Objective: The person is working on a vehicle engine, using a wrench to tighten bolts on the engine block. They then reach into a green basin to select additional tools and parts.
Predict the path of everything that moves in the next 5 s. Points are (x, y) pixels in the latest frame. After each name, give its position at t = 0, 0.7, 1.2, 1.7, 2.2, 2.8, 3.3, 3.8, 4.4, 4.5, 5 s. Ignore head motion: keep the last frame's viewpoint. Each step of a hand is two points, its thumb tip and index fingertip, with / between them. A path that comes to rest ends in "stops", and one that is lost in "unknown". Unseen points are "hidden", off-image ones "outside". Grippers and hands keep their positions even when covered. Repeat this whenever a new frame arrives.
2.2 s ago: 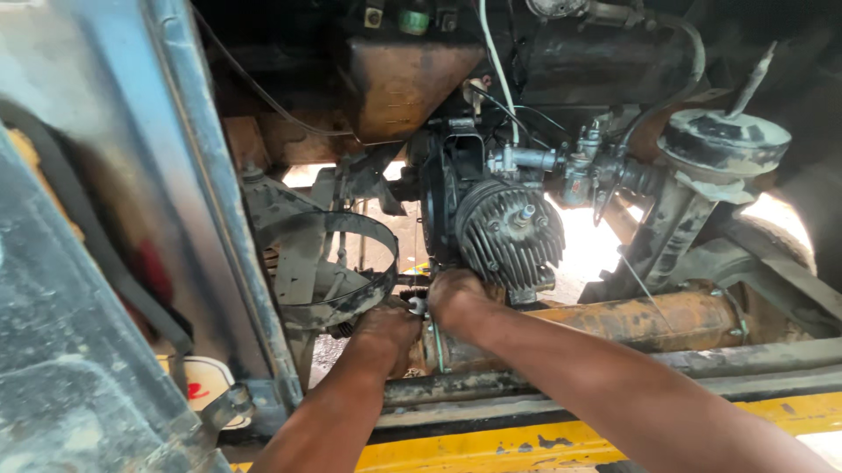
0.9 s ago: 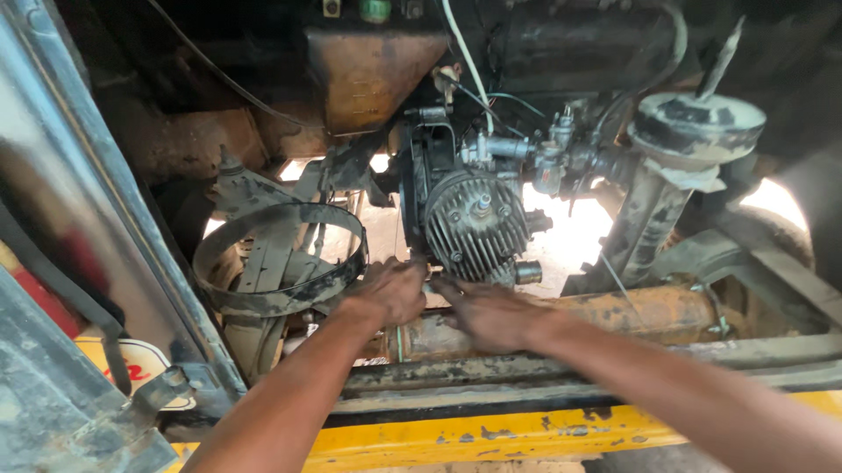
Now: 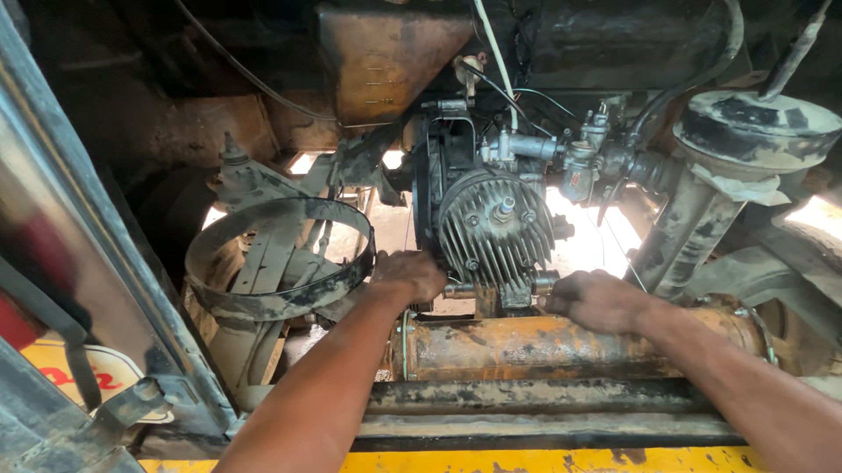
left hand: (437, 276)/(427, 271) (481, 305)/(462, 316) (449, 285)/(440, 284) (422, 279)/(415, 279) (433, 287)/(418, 290) (473, 325)/(462, 337) (433, 275)/(423, 272) (429, 280)/(420, 286) (460, 339)/(451, 331) (471, 345)/(463, 334) (482, 319)/(472, 313)

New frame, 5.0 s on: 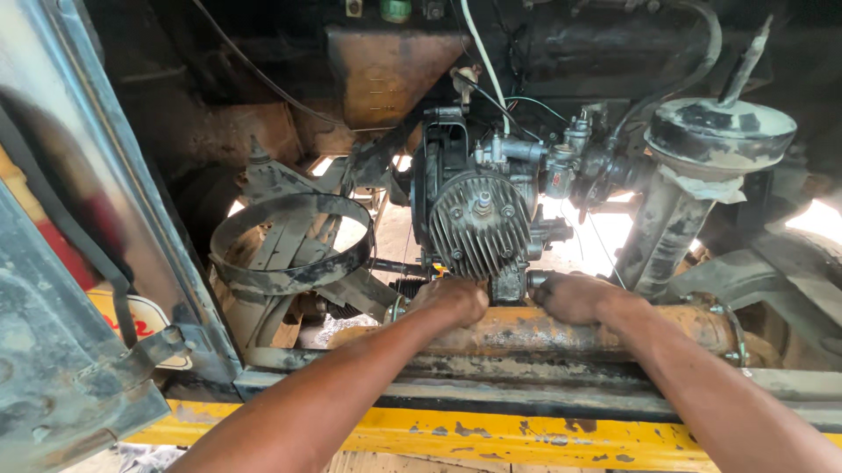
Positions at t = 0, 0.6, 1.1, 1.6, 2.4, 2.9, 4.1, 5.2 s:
left hand: (477, 310)/(469, 304) (427, 257)/(419, 264) (414, 264)/(411, 273) (413, 271)/(412, 280) (537, 315)/(516, 318) (517, 305)/(512, 325) (375, 349)/(377, 321) (458, 275)/(455, 280)
right hand: (534, 294)/(548, 292) (539, 297)/(549, 306) (536, 295)/(548, 301) (535, 296)/(543, 298) (542, 298)/(536, 299) (521, 272)/(529, 281) (517, 295)/(535, 287) (499, 282)/(508, 268)

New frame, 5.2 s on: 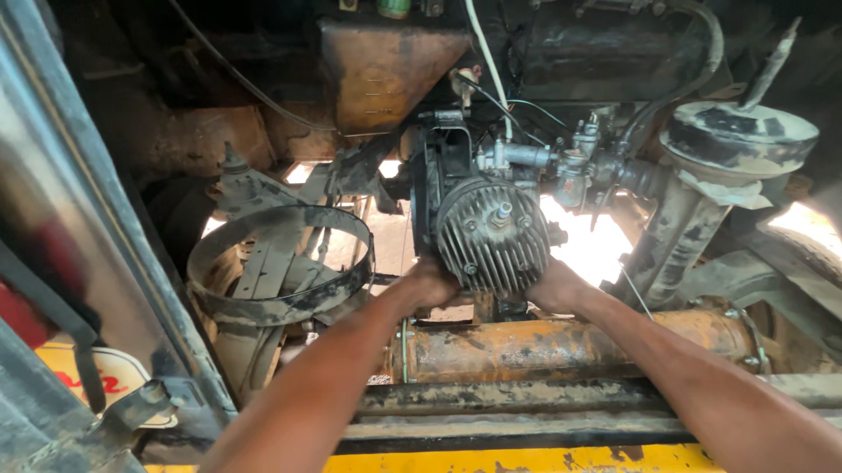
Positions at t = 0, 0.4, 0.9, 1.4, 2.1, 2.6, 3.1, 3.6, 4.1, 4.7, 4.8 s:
steel socket wrench: hidden hidden hidden hidden hidden hidden hidden (484, 321) (447, 294) (454, 297) (453, 299)
steel wrench with socket head: hidden hidden hidden hidden hidden hidden (569, 315) (554, 301) (540, 288) stops
left hand: (456, 292)/(452, 296) (460, 286)/(462, 277) (460, 290)/(468, 285) (466, 294)/(464, 284) (456, 289)/(458, 290) (451, 285)/(450, 287) (483, 313)/(477, 318) (482, 298)/(484, 311) (432, 284)/(429, 297) (444, 289)/(434, 287) (443, 288)/(432, 278)
right hand: (504, 298)/(509, 281) (502, 301)/(512, 285) (509, 305)/(515, 289) (510, 307)/(520, 299) (507, 310)/(527, 305) (512, 309)/(541, 315) (532, 299)/(536, 304) (504, 308)/(496, 308) (538, 287)/(549, 248) (527, 291)/(544, 268) (526, 292)/(543, 268)

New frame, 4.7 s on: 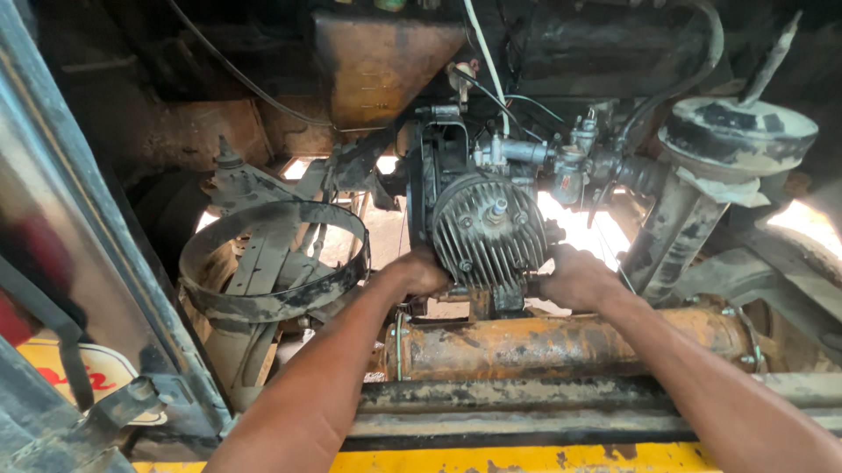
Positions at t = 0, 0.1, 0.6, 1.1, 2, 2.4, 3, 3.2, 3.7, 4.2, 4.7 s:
steel socket wrench: (451, 294) (450, 296) (450, 296) (443, 300) (435, 300) (442, 299) (443, 289) (449, 298) (446, 303) (442, 308) (439, 313)
left hand: (441, 286)/(431, 284) (440, 285)/(429, 276) (439, 281)/(430, 279) (457, 289)/(458, 305) (454, 290)/(457, 300) (458, 297)/(452, 305) (431, 291)/(421, 273) (443, 284)/(431, 277) (449, 296)/(437, 287) (429, 273)/(447, 279) (456, 294)/(452, 286)
right hand: (524, 289)/(541, 267) (523, 290)/(540, 267) (526, 292)/(544, 265) (528, 290)/(538, 274) (526, 294)/(537, 277) (525, 295)/(538, 278) (526, 300)/(531, 283) (527, 301)/(532, 287) (531, 310)/(530, 300) stops

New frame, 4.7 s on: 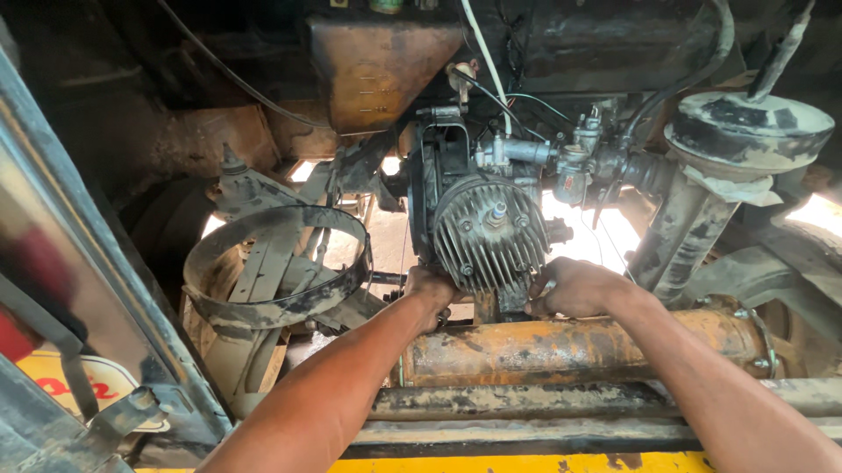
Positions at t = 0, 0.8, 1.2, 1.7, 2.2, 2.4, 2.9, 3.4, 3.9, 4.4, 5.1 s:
steel socket wrench: (443, 314) (450, 316) (451, 316) (453, 315) (456, 317) (463, 314) (462, 317) (453, 321) (458, 320) (458, 312) (450, 317)

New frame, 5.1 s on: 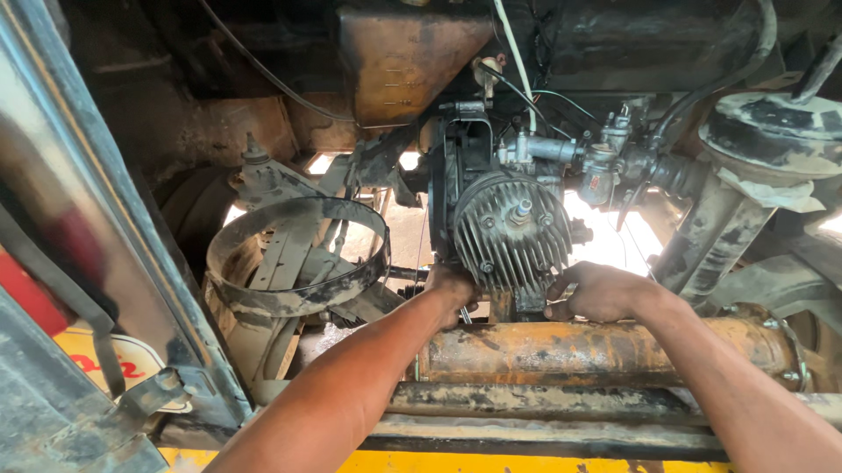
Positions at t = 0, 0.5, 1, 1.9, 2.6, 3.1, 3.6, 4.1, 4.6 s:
steel socket wrench: (464, 314) (464, 315) (462, 314) (469, 316) (481, 312) (478, 310) (468, 309) (467, 311) (462, 316)
left hand: (469, 293)/(465, 288) (480, 282)/(479, 285) (470, 283)/(469, 284) (476, 284)/(468, 281) (490, 285)/(474, 280) (490, 284)/(473, 280) (484, 276)/(488, 280) (473, 279)/(470, 277) (485, 287)/(464, 275)
right hand: (547, 316)/(553, 299) (548, 316)/(555, 299) (551, 315)/(554, 298) (550, 315)/(555, 297) (571, 306)/(568, 298) (561, 310)/(566, 306) (561, 317)/(558, 307) (565, 317)/(563, 305) (553, 313)/(563, 305)

